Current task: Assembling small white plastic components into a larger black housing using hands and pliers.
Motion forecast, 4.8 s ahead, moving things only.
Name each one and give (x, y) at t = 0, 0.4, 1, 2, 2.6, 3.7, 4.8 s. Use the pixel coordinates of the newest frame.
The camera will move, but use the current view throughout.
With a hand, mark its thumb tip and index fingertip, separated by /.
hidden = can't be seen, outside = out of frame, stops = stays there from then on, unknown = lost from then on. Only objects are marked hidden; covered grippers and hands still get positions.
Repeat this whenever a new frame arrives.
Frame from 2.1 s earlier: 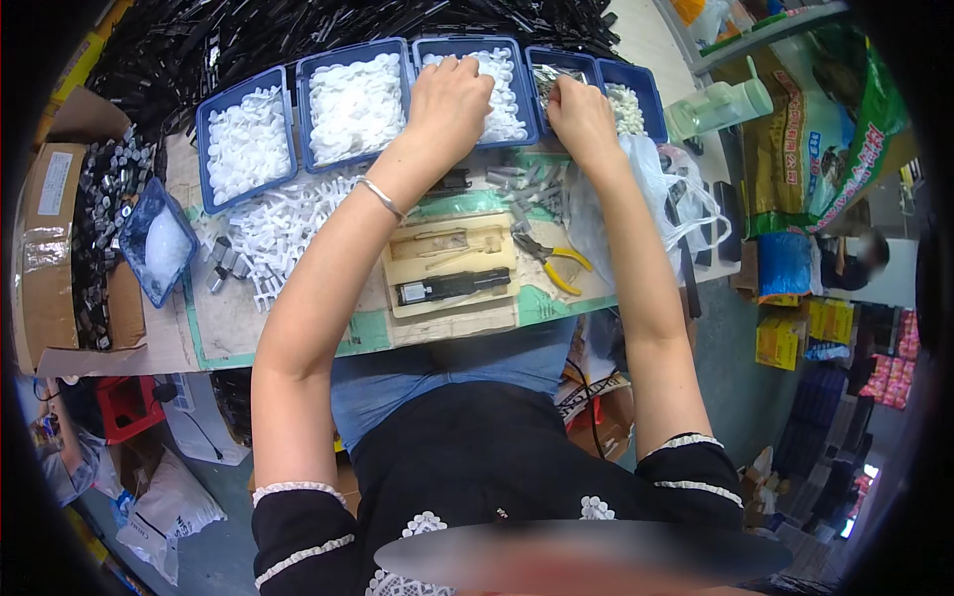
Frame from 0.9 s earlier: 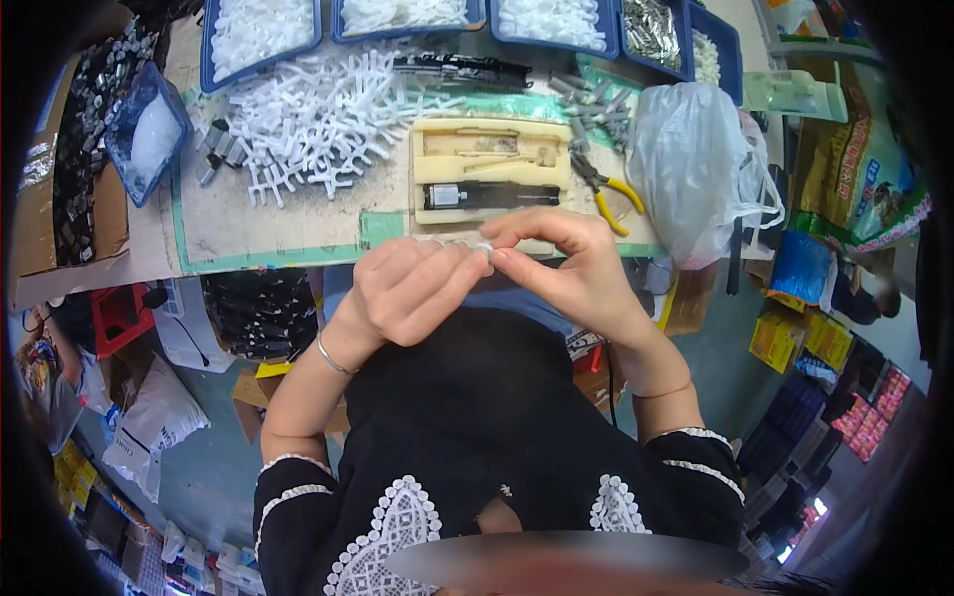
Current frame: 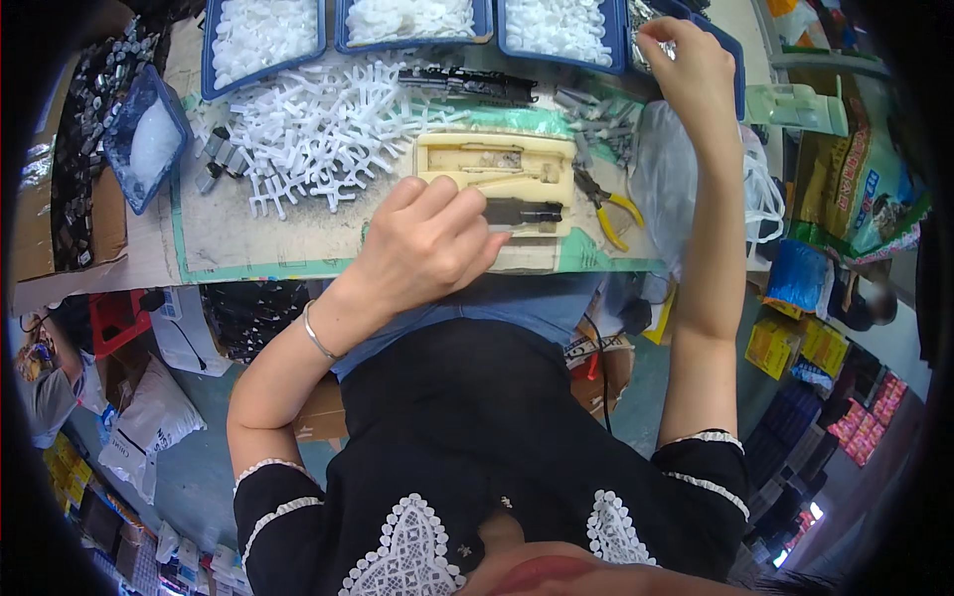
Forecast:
small white gear: hidden hidden (501, 41) (514, 166) (502, 207) (486, 213) (486, 213)
thin metal pin: hidden hidden (619, 46) (528, 171) (502, 203) hidden hidden
left hand: (488, 230)/(472, 224) (444, 3)/outside (485, 42)/(481, 46) (498, 169)/(497, 169) (485, 209)/(474, 162) (476, 268)/(481, 222) outside/(302, 2)
right hand: (640, 47)/(644, 39) (640, 41)/(646, 42) (639, 37)/(645, 34) (533, 180)/(566, 199) (513, 218)/(508, 195) (538, 209)/(538, 184) (653, 39)/(649, 36)

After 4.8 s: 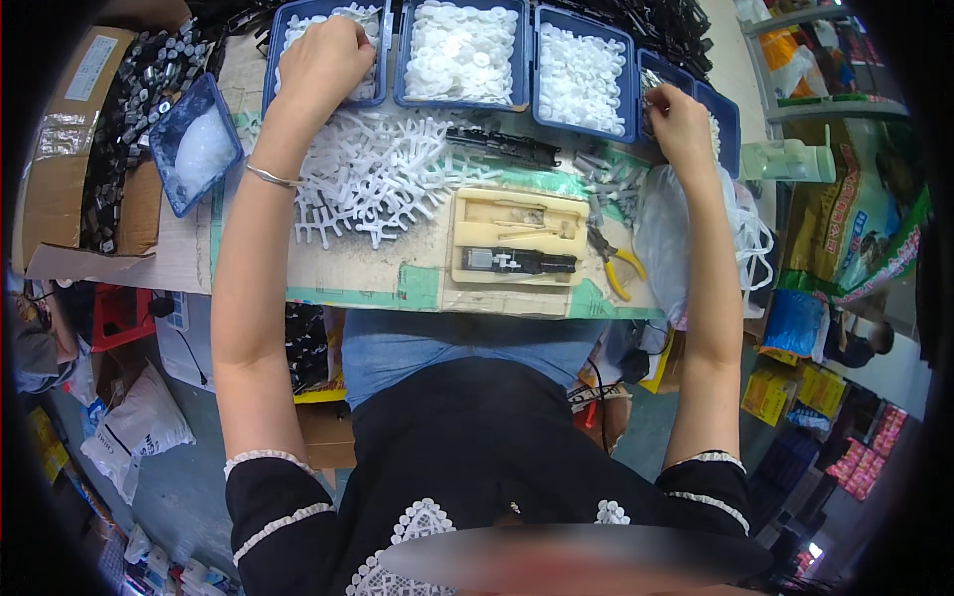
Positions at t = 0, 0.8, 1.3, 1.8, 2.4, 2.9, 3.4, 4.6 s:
small white gear: hidden (501, 172) (524, 201) (529, 248) (527, 262) (517, 262) (514, 262) hidden
thin metal pin: hidden (557, 177) (547, 208) (531, 241) hidden hidden hidden hidden
left hand: (362, 48)/(352, 47) (489, 176)/(487, 173) (518, 211)/(515, 207) (525, 262)/(524, 252) (520, 276)/(518, 240) (498, 299)/(505, 272) (498, 309)/(514, 273) (305, 195)/(302, 175)
right hand: (656, 105)/(653, 102) (576, 182)/(606, 187) (554, 227)/(578, 231) (550, 240)/(552, 217) (541, 280)/(549, 268) (533, 275)/(540, 271) (534, 277)/(532, 262) (588, 171)/(599, 160)

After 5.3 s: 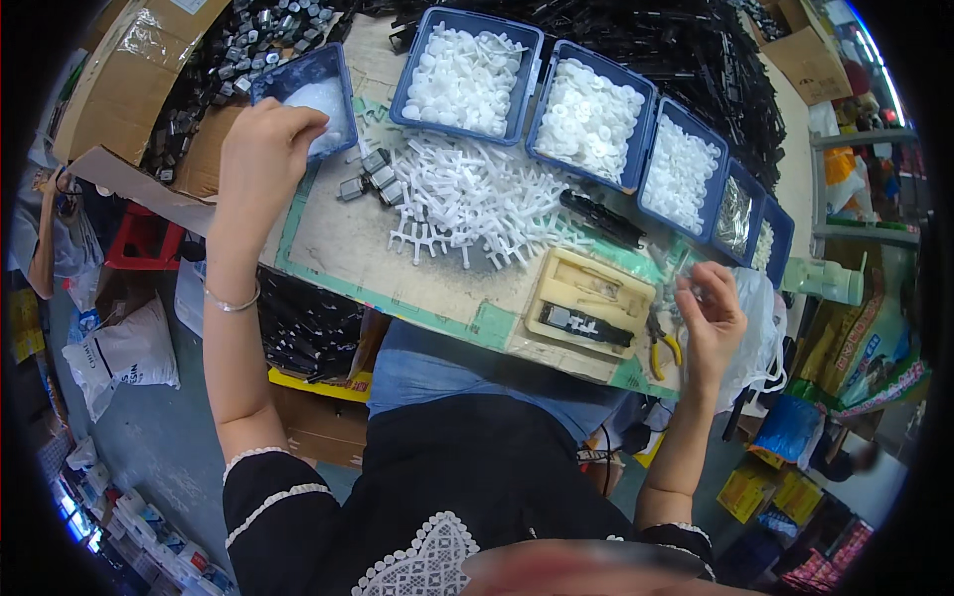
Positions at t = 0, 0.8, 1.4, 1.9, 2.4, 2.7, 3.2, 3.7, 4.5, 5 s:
black housing cover: hidden hidden hidden hidden hidden hidden (619, 121) (611, 325) (596, 327) (597, 325)
small yellow-tipped mallet: (741, 405) (741, 405) (741, 405) (741, 405) (741, 405) (741, 405) (741, 405) (741, 405) (770, 327) (763, 379)
white cross-shaped shaft: (317, 131) (585, 288) (594, 323) (591, 324) (594, 327) (594, 327) (594, 327) hidden hidden hidden
grey plastic sleeve: (686, 283) (626, 308) (621, 338) (616, 332) (618, 335) (618, 335) (618, 335) hidden hidden hidden
left hand: (316, 132)/(321, 124) (560, 283)/(569, 271) (557, 341)/(577, 325) (559, 340)/(585, 321) (470, 17)/outside outside (613, 72)/(609, 61) (578, 334)/(599, 311) (555, 332)/(585, 314) (567, 330)/(589, 314)
right hand: (681, 292)/(694, 269) (606, 339)/(629, 301) (616, 361)/(631, 344) (615, 356)/(627, 335) (654, 337)/(662, 329) (646, 330)/(651, 322) (634, 254)/(654, 217) (639, 343)/(644, 312) (764, 312)/(776, 316) (767, 370)/(775, 345)

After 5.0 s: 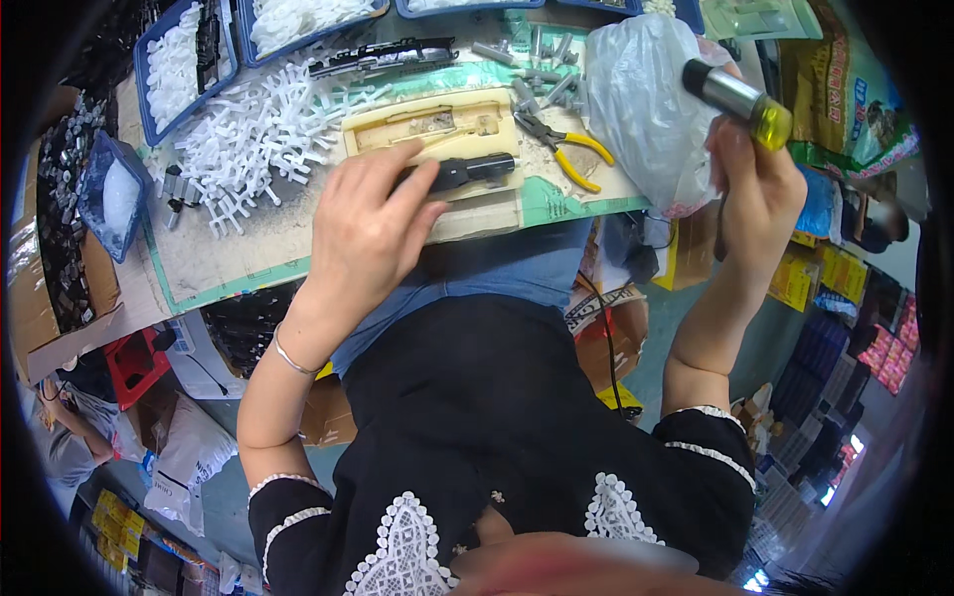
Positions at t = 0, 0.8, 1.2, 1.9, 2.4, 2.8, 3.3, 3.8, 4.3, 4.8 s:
black housing half with motor: (450, 179) (450, 179) (450, 179) (450, 179) (450, 179) (450, 179) (452, 166) (411, 196) (418, 174) (340, 319)
black housing cover: (450, 173) (451, 172) (455, 172) (424, 172) (433, 174) (441, 176) (449, 159) (403, 195) (414, 167) (338, 315)
small yellow-tipped mallet: (732, 142) (533, 198) (602, 178) (457, 176) (406, 194) (762, 93) (714, 163) stops
yellow-handled pliers: (562, 145) (562, 145) (562, 145) (562, 145) (562, 145) (562, 145) (558, 143) (572, 163) (489, 196) (565, 159)
left hand: (419, 199)/(429, 167) (431, 192)/(429, 178) (435, 198)/(435, 170) (456, 248)/(452, 249) (452, 255)/(455, 245) (437, 258)/(445, 253) (452, 190)/(441, 149) (387, 151)/(432, 120) (421, 179)/(416, 139) (359, 327)/(373, 315)
right hand: (725, 123)/(720, 85) (512, 205)/(493, 159) (567, 170)/(561, 145) (442, 194)/(435, 154) (382, 204)/(362, 160) (757, 83)/(764, 70) (577, 178)/(589, 157) (564, 187)/(573, 187) (487, 255)/(511, 244) (559, 200)/(573, 202)

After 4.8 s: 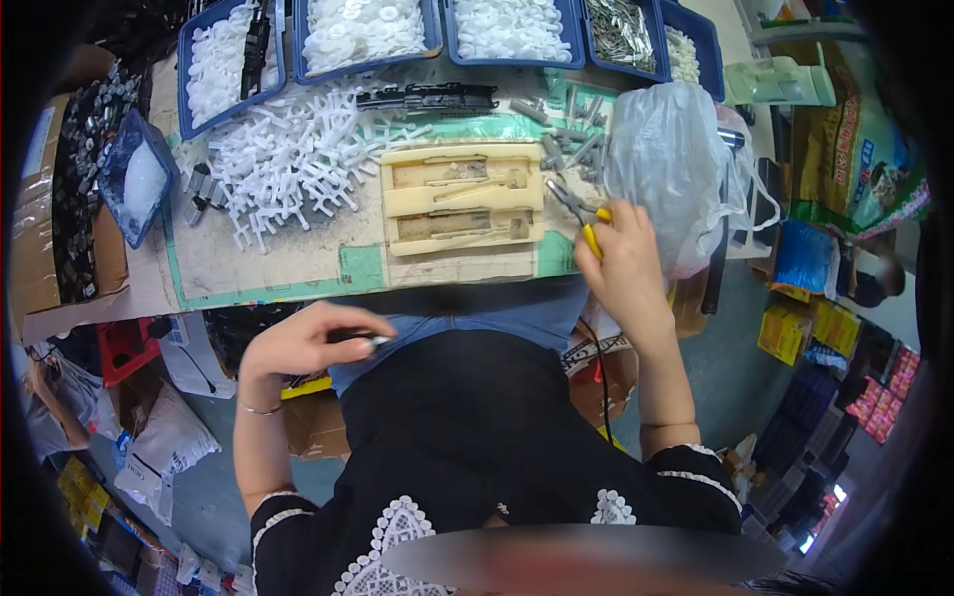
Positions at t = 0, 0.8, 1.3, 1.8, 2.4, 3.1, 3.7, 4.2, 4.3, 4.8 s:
black housing half with motor: (350, 340) (346, 392) hidden hidden hidden hidden hidden hidden hidden hidden
black housing cover: (350, 337) (346, 391) hidden hidden hidden hidden hidden hidden hidden hidden
black housing half: (428, 98) (426, 101) (445, 211) (458, 223) stops
small white gear: hidden hidden hidden hidden hidden hidden (486, 114) (467, 176) (462, 180) (454, 202)
thin metal pin: hidden hidden hidden hidden hidden hidden hidden (482, 170) (479, 177) (469, 197)
small silver motor: hidden hidden (204, 206) (266, 235) (413, 225) stops
left hand: (371, 351)/(384, 341) (343, 398)/(340, 390) (205, 222)/(195, 204) (273, 245)/(260, 218) (419, 216)/(410, 211) (507, 16)/(500, 6) (454, 108)/(468, 92) (454, 182)/(442, 161) (448, 185)/(433, 165) (442, 213)/(409, 188)
right hand: (573, 254)/(586, 257) (463, 120)/(453, 104) (478, 233)/(475, 215) (504, 244)/(506, 239) (499, 233)/(512, 219) (598, 28)/(598, 24) (515, 119)/(503, 97) (495, 187)/(510, 183) (492, 194)/(512, 184) (482, 203)/(507, 203)

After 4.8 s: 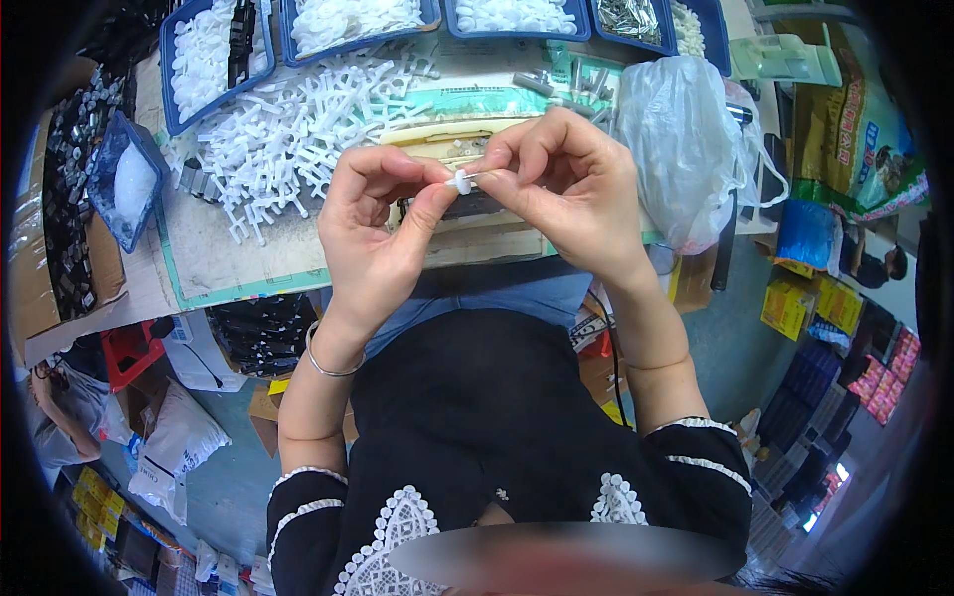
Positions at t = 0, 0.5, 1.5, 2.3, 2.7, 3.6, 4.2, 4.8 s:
small white gear: (462, 182) (454, 187) (445, 207) stops
left hand: (447, 193)/(412, 168) (439, 197)/(404, 178) (439, 245)/(437, 233) (434, 239)/(440, 216) (430, 238)/(440, 219) (426, 172)/(416, 157) (380, 3)/outside (387, 6)/(387, 3)
right hand: (490, 182)/(516, 181) (485, 192)/(513, 193) (470, 209)/(466, 196) (472, 210)/(470, 198) (471, 209)/(469, 198) (615, 4)/(619, 1) (623, 9)/(620, 5) outside

